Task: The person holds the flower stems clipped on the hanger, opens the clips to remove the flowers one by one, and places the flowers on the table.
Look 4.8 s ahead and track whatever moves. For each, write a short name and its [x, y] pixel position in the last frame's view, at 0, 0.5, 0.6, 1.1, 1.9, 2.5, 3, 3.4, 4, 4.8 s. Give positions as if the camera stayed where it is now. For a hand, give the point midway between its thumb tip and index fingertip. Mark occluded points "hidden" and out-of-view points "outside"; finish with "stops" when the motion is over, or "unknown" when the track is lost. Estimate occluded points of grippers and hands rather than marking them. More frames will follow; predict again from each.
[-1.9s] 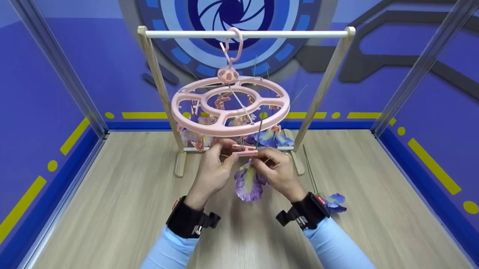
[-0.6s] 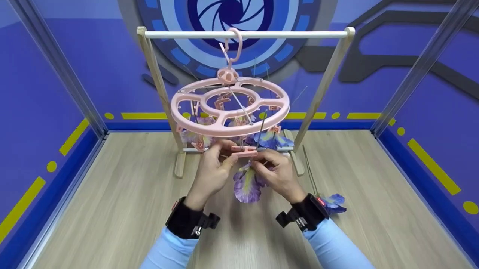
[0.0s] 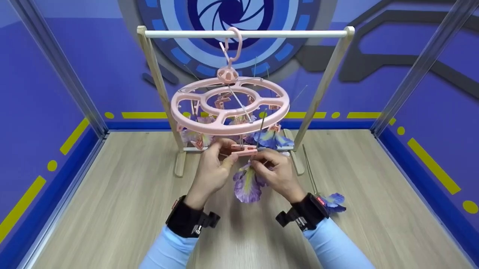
purple artificial flower: [248, 184] [247, 184] [247, 184] [251, 184] [267, 185] [276, 185] [282, 187] [291, 188] [298, 193] [295, 198]
right hand: [255, 164] [256, 164] [256, 165] [259, 165] [275, 169] [286, 169] [295, 166] [304, 163] [306, 168] [298, 176]

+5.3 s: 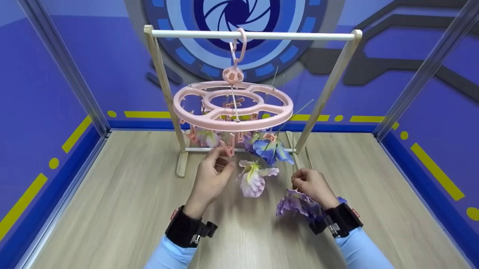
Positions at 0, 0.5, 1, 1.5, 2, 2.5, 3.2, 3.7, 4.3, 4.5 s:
purple artificial flower: [293, 203] [285, 201] [279, 200] [275, 202] stops
left hand: [236, 160] [236, 164] [235, 165] [235, 166] [236, 172] [234, 177] [233, 176] [235, 173] [237, 173] [238, 172]
right hand: [296, 183] [289, 183] [284, 183] [280, 183] [280, 184] [279, 184] [280, 182] [287, 181] [288, 177] [281, 172]

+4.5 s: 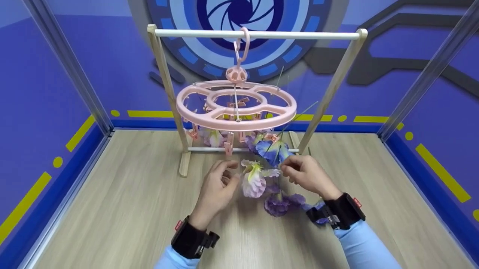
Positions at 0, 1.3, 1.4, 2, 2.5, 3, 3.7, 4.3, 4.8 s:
pale pink artificial flower: [254, 179] [249, 189] [247, 189] [251, 189] [252, 190] [247, 192] [246, 192] [246, 197] [247, 196]
left hand: [241, 172] [246, 171] [247, 171] [250, 164] [250, 153] [252, 146] [256, 143] [256, 145] [251, 145]
right hand: [284, 172] [266, 159] [265, 160] [261, 166] [261, 168] [260, 168] [260, 170] stops

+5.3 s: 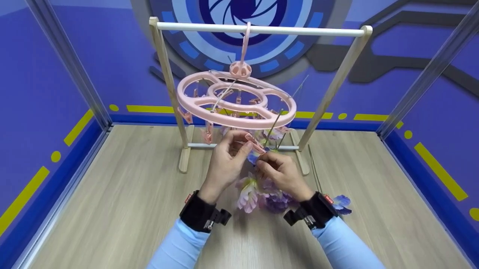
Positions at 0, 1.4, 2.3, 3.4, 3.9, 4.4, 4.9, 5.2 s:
pale pink artificial flower: [249, 194] [250, 189] [253, 192] [258, 196] [263, 199] [269, 200] [275, 203] [273, 209]
right hand: [260, 167] [260, 165] [261, 166] [267, 168] [268, 168] [275, 168] [282, 172] [280, 178]

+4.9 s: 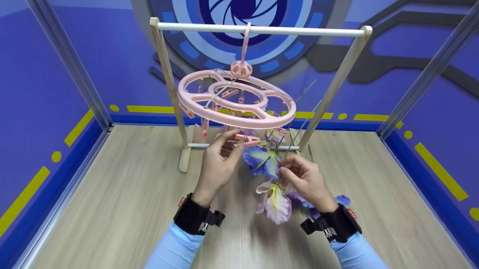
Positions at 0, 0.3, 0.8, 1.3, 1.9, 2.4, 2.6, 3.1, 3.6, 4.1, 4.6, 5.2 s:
pale pink artificial flower: [275, 203] [274, 209] [271, 216] [270, 225] [290, 217] [309, 211] [315, 209] [332, 207] [350, 207] [358, 202] stops
right hand: [283, 171] [280, 178] [276, 184] [273, 189] [291, 182] [308, 175] [313, 174] [325, 174] [342, 176] [349, 176] [346, 185] [342, 187]

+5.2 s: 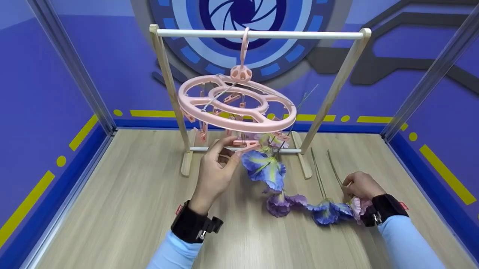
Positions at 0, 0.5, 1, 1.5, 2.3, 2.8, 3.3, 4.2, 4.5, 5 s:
blue artificial flower: [265, 169] [265, 169] [265, 169] [265, 169] [270, 171] [252, 164] [245, 167] [247, 186] [240, 183] [233, 179]
left hand: [243, 148] [241, 148] [244, 157] [256, 169] [268, 171] [271, 167] [267, 167] [268, 167] [266, 168] [262, 167]
right hand: [345, 190] [344, 182] [315, 171] [295, 162] [286, 159] [279, 164] [277, 165] [276, 161] [275, 160] [274, 153]

